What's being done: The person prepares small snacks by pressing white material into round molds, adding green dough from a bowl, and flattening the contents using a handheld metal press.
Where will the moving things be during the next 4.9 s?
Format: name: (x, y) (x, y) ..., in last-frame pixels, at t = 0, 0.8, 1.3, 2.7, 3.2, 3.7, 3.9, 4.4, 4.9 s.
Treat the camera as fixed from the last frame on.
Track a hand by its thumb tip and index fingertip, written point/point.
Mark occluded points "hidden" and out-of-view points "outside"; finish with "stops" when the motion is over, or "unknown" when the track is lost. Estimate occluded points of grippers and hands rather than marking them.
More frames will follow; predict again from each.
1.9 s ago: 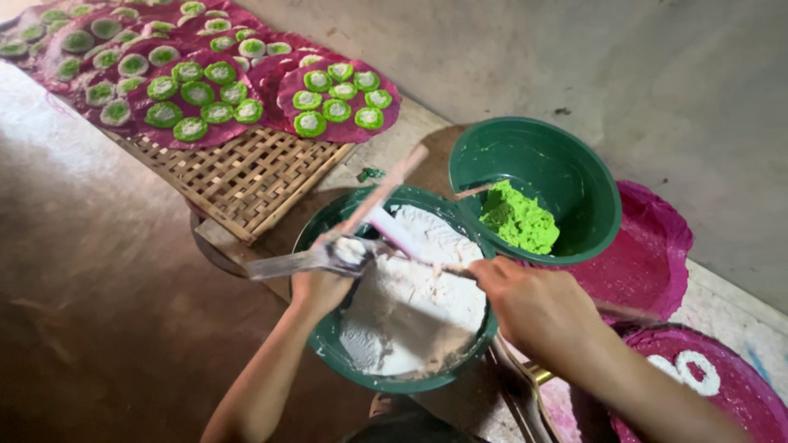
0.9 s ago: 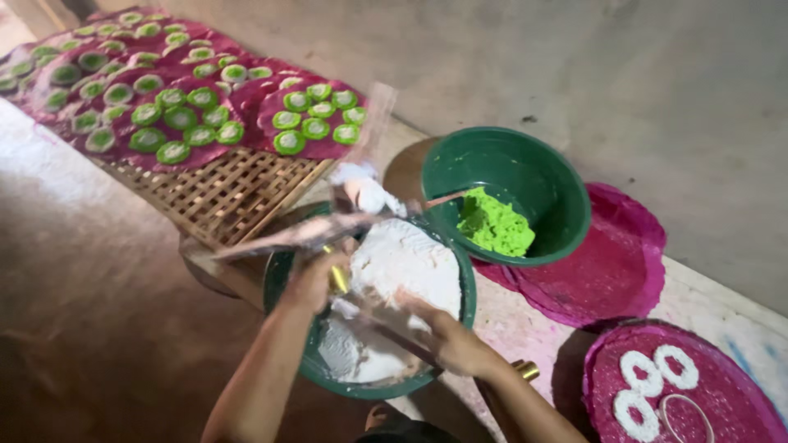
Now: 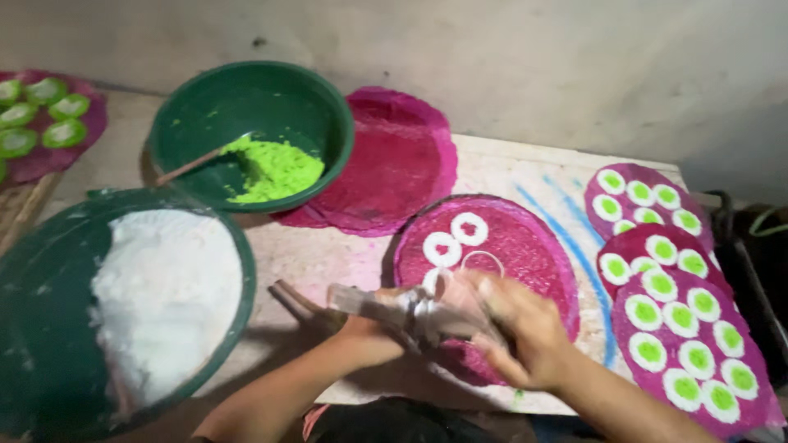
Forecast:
wooden press with brass tube for white dough: (428, 313) (508, 305) (578, 272) (505, 258) (494, 243) (588, 273) (622, 276) (672, 311) (587, 308)
thin ring mold: (481, 268) (481, 268) (486, 274) (481, 265) (481, 265) (483, 266) (488, 268) (536, 275) (541, 268)
left hand: (427, 333)/(430, 315) (507, 337)/(515, 316) (459, 288)/(467, 280) (437, 203)/(449, 208) (433, 186)/(443, 193) (488, 278)/(475, 237) (492, 300)/(477, 243) (534, 300)/(533, 253) (560, 258)/(553, 240)
right hand: (478, 337)/(481, 282) (560, 361)/(547, 280) (593, 332)/(569, 302) (541, 264)/(552, 311) (523, 259)/(530, 296) (637, 294)/(600, 319) (681, 313)/(617, 310) (729, 357)/(651, 338) (639, 336)/(598, 350)

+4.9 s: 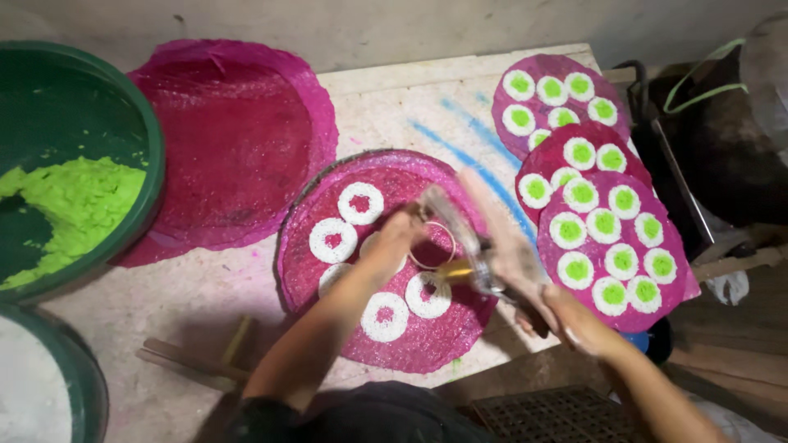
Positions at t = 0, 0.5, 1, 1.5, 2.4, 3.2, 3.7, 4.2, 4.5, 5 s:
wooden press with brass tube for white dough: (495, 263) (438, 225) (444, 214) (458, 228) (577, 259) outside outside outside outside outside
thin ring mold: (431, 245) (427, 244) (427, 244) (427, 244) (415, 195) (391, 183) stops
left hand: (444, 233)/(442, 201) (341, 155)/(365, 173) (364, 147)/(380, 165) (386, 172)/(401, 180) (428, 217)/(409, 173) outside outside outside outside outside
right hand: (548, 286)/(514, 302) (473, 232)/(488, 273) (478, 225)/(485, 238) (503, 234)/(513, 265) (612, 303)/(567, 305) outside outside outside outside outside

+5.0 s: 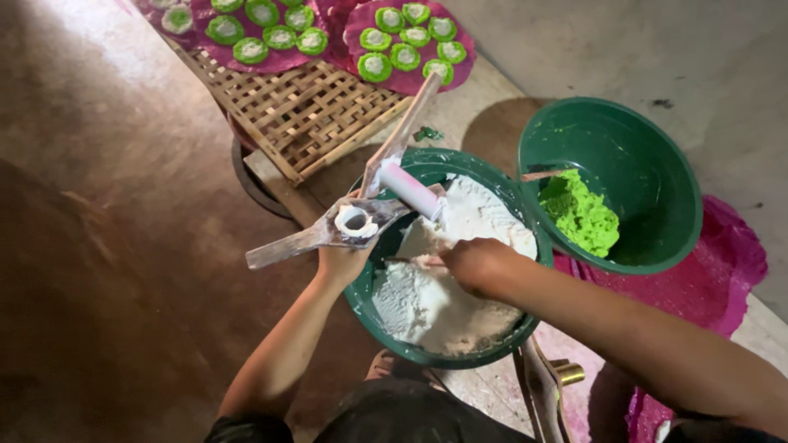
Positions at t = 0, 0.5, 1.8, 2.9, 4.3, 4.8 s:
wooden press with brass tube for white dough: (361, 214) (365, 215) (403, 233) (437, 241) (506, 297) outside
wooden-handled spoon for white dough: (419, 261) (420, 284) (502, 271) (582, 299) hidden (525, 440)
left hand: (381, 226)/(368, 204) (385, 226)/(371, 199) (417, 243)/(416, 224) (436, 261)/(443, 214) (471, 340)/(503, 319) outside
right hand: (454, 265)/(450, 261) (434, 288)/(433, 281) (559, 305)/(532, 274) (491, 287)/(476, 260) (611, 304)/(596, 235) outside

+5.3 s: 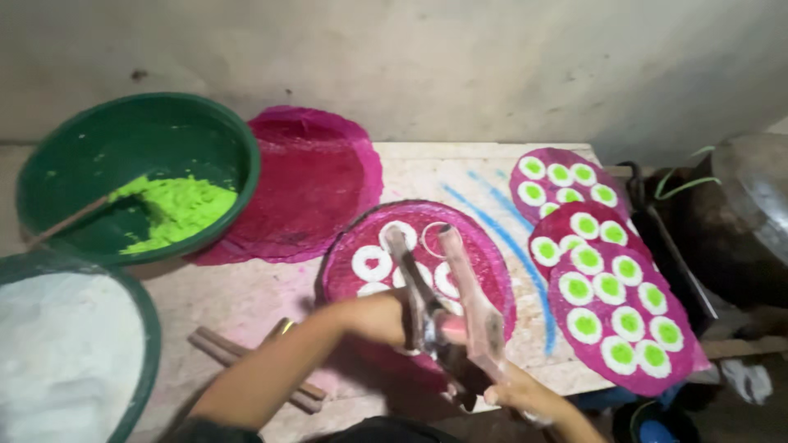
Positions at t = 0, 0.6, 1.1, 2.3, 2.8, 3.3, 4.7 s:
wooden press with brass tube for white dough: (449, 322) (559, 330) (505, 298) (363, 254) (348, 255) (338, 240) (506, 296)
thin ring mold: (440, 240) (440, 240) (440, 240) (440, 240) (440, 240) (440, 240) (367, 300)
round tray with pink liner: (416, 289) (419, 297) (407, 302) (395, 282) stops
left hand: (419, 350)/(441, 327) (354, 241)/(355, 230) (351, 365)/(302, 325) (305, 233)/(317, 222) (287, 239)/(301, 237) (276, 218)/(298, 220) (385, 291)/(383, 291)
right hand: (491, 397)/(471, 350) (529, 393)/(525, 355) (489, 364)/(488, 325) (427, 277)/(437, 324) (393, 272)/(419, 320) (385, 269)/(405, 300) (541, 356)/(497, 335)

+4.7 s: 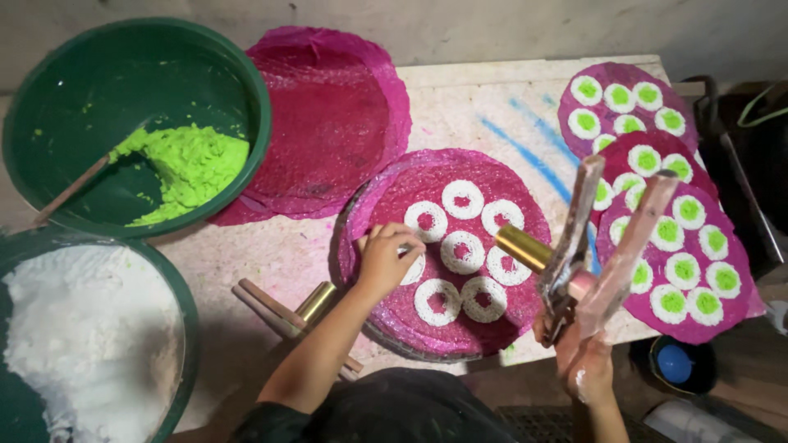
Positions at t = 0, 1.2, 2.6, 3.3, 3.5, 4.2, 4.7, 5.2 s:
wooden press with brass tube for white dough: (579, 278) (587, 288) (281, 141) stops
wooden press with brass tube for green dough: (295, 322) (295, 322) (329, 304) (318, 319) (314, 370) (206, 364) (175, 256) (124, 197)
thin ring mold: (404, 262) (400, 259) (268, 257) stops
wooden-handled spoon for green dough: (74, 188) (74, 188) (74, 188) (74, 188) (74, 188) (74, 188) (74, 188) (190, 163)
left hand: (423, 252)/(421, 251) (403, 261)/(408, 228) (276, 285)/(236, 277) (295, 370)/(274, 340) (320, 420)/(323, 398) (89, 409)/(119, 384) (109, 296)/(143, 280) (88, 225)/(82, 211)
right hand: (612, 341)/(553, 305) (604, 353)/(553, 313) (303, 264)/(314, 250) (347, 392)/(315, 346) outside/(271, 398) (116, 405)/(140, 372) (67, 154)/outside (126, 174)/(111, 170)

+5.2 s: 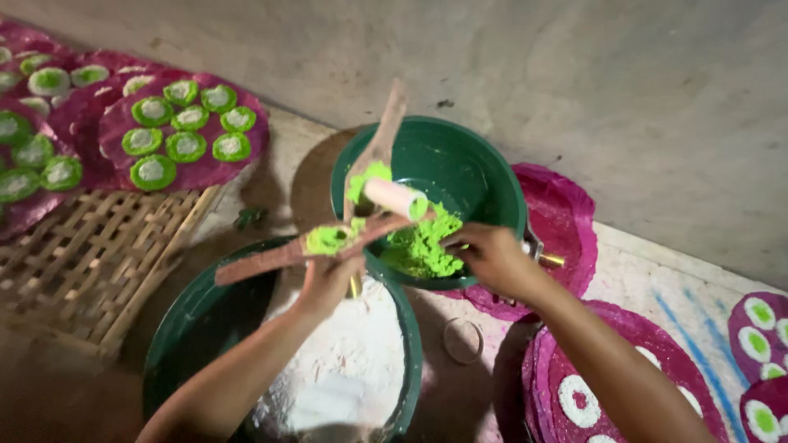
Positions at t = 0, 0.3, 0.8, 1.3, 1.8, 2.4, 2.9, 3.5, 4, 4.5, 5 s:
wooden press with brass tube for green dough: (345, 234) (343, 226) (347, 190) (337, 187) (332, 194) (335, 191) (325, 211) (352, 207) (387, 229) (374, 209) (405, 175)
wooden-handled spoon for green dough: (451, 247) (426, 268) hidden hidden hidden (386, 201) (406, 216) (427, 267) (476, 244) (465, 227) (448, 217)
left hand: (360, 260)/(360, 247) (363, 249)/(363, 240) (366, 192)/(355, 171) (358, 196)/(345, 173) (358, 199)/(347, 177) (357, 202)/(349, 183) (352, 213)/(339, 181) (376, 205)/(357, 185) (406, 251)/(397, 204) (395, 221)/(393, 209) (407, 192)/(391, 157)
right hand: (452, 253)/(441, 245) (428, 279)/(422, 277) (382, 284)/(371, 273) (358, 250)/(351, 236) (355, 240)/(344, 227) (384, 211)/(388, 189) (429, 226)/(421, 208) (447, 285)/(440, 282) (497, 249)/(475, 248) (501, 250)/(490, 232) (464, 241)/(457, 224)

